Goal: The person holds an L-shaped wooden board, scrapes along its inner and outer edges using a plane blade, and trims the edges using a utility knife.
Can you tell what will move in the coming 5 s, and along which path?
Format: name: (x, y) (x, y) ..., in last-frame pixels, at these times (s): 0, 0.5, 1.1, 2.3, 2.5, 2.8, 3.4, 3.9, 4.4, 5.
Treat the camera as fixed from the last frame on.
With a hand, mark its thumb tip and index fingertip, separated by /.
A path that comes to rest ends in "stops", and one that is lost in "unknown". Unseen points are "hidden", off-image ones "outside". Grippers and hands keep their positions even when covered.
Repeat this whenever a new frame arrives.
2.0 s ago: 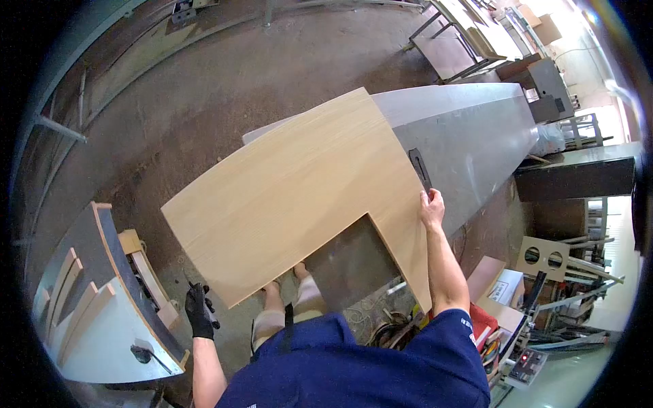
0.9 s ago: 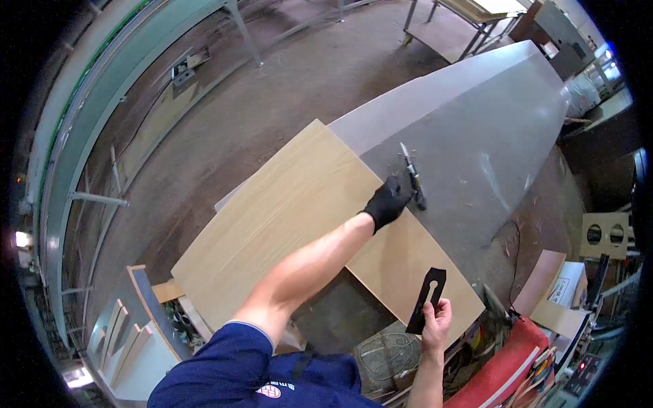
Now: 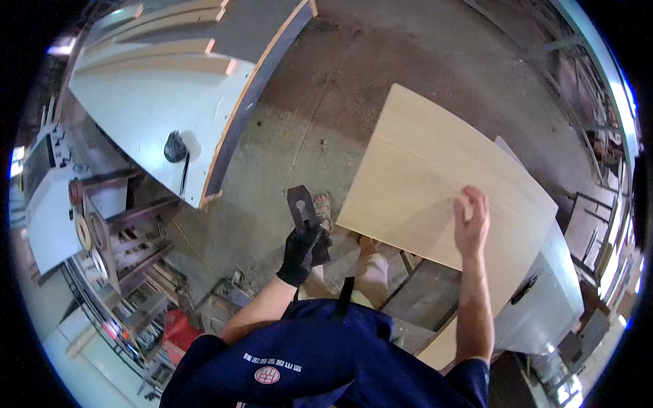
L-shaped wooden board: (449, 189) (445, 180) (446, 190) (442, 193) (436, 194) (435, 192) (446, 191) (440, 196) (440, 197) (437, 200)
dark slotted plane blade: (307, 222) (315, 217) (316, 216) (318, 215) (321, 211) (331, 200) (344, 233) (342, 233) (342, 231) (347, 225)
left hand: (318, 228)/(322, 228) (324, 219)/(328, 219) (327, 217)/(330, 220) (333, 218)/(332, 221) (334, 214)/(334, 218) (341, 201)/(338, 201) (353, 238)/(354, 237) (342, 230)/(344, 229) (350, 230)/(352, 236) (347, 215)/(352, 214)
right hand: (461, 201)/(466, 191) (451, 125)/(464, 115) (450, 122)/(465, 112) (452, 125)/(467, 114) (451, 125)/(466, 115) (449, 123)/(464, 116) (465, 133)/(474, 122) (476, 144)/(486, 132) stops

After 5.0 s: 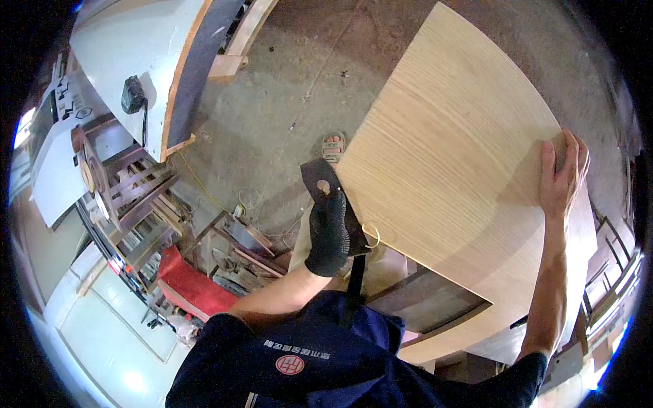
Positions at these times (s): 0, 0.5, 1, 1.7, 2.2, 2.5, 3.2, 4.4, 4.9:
L-shaped wooden board: (469, 173) (473, 173) (468, 174) (467, 169) (474, 173) (497, 190) (459, 114) (399, 64) (404, 70)
dark slotted plane blade: (335, 206) (355, 208) (368, 225) (374, 230) (413, 240) (414, 239) (312, 134) (258, 107) (258, 101)
left hand: (336, 193)/(345, 190) (365, 215)/(370, 210) (367, 228)/(374, 232) (384, 239)/(384, 227) (419, 245)/(419, 240) (424, 235)/(419, 223) (312, 119)/(319, 104) (261, 99)/(276, 105) (265, 89)/(276, 95)
right hand: (548, 141)/(565, 129) (549, 140)/(565, 129) (550, 141)/(565, 130) (547, 139)/(564, 129) (549, 139)/(566, 131) (568, 169)/(585, 152) (449, 313)/(469, 317) (506, 223)/(536, 232) (495, 223)/(532, 229)

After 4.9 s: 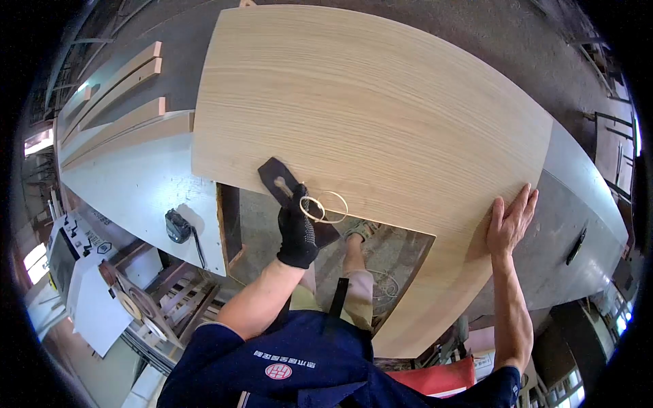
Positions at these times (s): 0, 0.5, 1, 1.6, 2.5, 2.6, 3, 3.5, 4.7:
L-shaped wooden board: (388, 128) (397, 134) (420, 143) (425, 143) (424, 148) (426, 146) (430, 151) (431, 150) (457, 171)
dark slotted plane blade: (297, 200) (333, 198) (380, 212) (389, 204) (385, 248) (398, 249) (412, 238) (427, 225) (418, 251)
left hand: (299, 189)/(308, 190) (334, 189)/(339, 185) (398, 206)/(381, 197) (393, 192)/(380, 189) (388, 249)/(389, 248) (406, 248)/(403, 250) (413, 242)/(404, 240) (403, 245)/(400, 245) (433, 247)/(432, 241)
right hand: (502, 200)/(530, 186) (501, 200)/(529, 186) (499, 199)/(531, 188) (500, 199)/(532, 188) (502, 201)/(532, 192) (499, 204)/(532, 193) (451, 224)/(497, 202) (460, 216)/(505, 191) (469, 287)/(495, 275)

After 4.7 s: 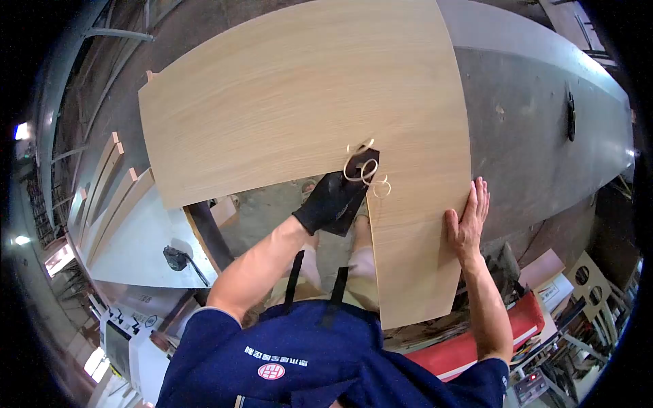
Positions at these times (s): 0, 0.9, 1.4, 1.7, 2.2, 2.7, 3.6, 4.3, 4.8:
L-shaped wooden board: (332, 97) (360, 117) (360, 107) (365, 103) (373, 112) (374, 116) (394, 145) (392, 137) (391, 142)
dark slotted plane blade: (353, 191) (383, 216) (350, 218) (360, 255) (362, 256) (369, 269) (362, 316) (360, 257) (372, 263)
left hand: (364, 180)/(366, 176) (395, 200)/(388, 189) (352, 197)/(351, 202) (377, 239)/(366, 230) (385, 244)/(376, 246) (383, 265)/(385, 253) (369, 303)/(366, 305) (371, 258)/(364, 255) (381, 264)/(371, 258)
right hand: (448, 209)/(474, 183) (449, 205)/(476, 182) (472, 260)/(495, 248) (445, 310)/(447, 307) (446, 309)/(442, 294) (444, 308)/(439, 294) (397, 329)/(399, 313) (436, 312)/(429, 298) (436, 315)/(430, 299)

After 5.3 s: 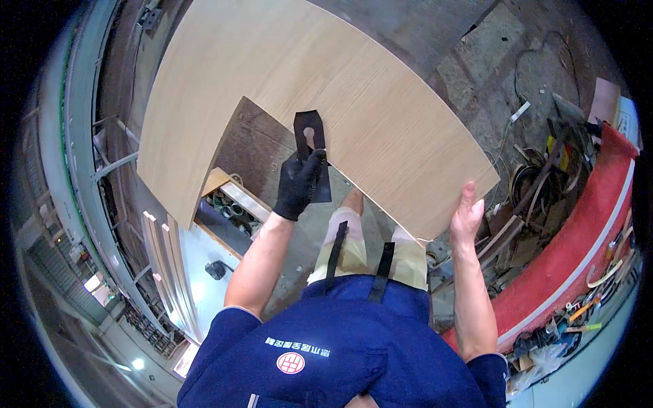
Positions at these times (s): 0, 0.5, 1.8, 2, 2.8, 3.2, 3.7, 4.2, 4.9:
dark slotted plane blade: (312, 156) (330, 158) (352, 192) (363, 191) (379, 206) (408, 227) (371, 209) (383, 207) (400, 226)
left hand: (319, 151)/(321, 164) (339, 153)/(335, 156) (359, 191)/(353, 185) (370, 188)/(362, 183) (390, 198)/(384, 201) (420, 220)/(409, 212) (383, 208)/(373, 204) (399, 201)/(375, 188) (411, 222)/(397, 210)

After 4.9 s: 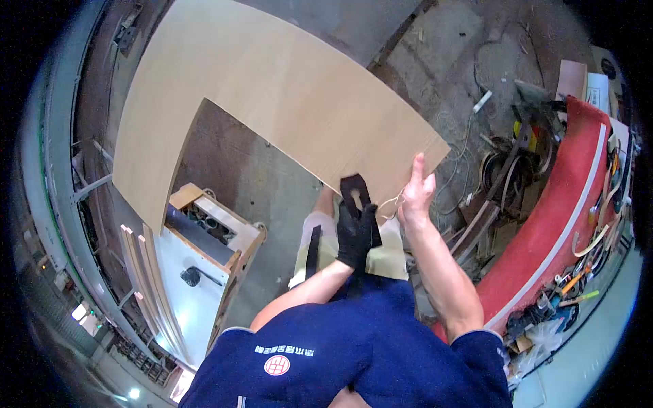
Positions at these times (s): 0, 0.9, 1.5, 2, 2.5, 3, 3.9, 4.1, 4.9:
L-shaped wooden board: (230, 66) (208, 62) stops
dark slotted plane blade: (360, 209) (287, 210) outside outside stops
utility knife: hidden outside outside outside (334, 55) (315, 209) (391, 233) (400, 244) (391, 265)
left hand: (370, 204)/(355, 195) (281, 201)/(287, 204) outside unknown
right hand: (423, 156)/(415, 156) (408, 244)/(408, 221) (455, 182)/(465, 179) unknown

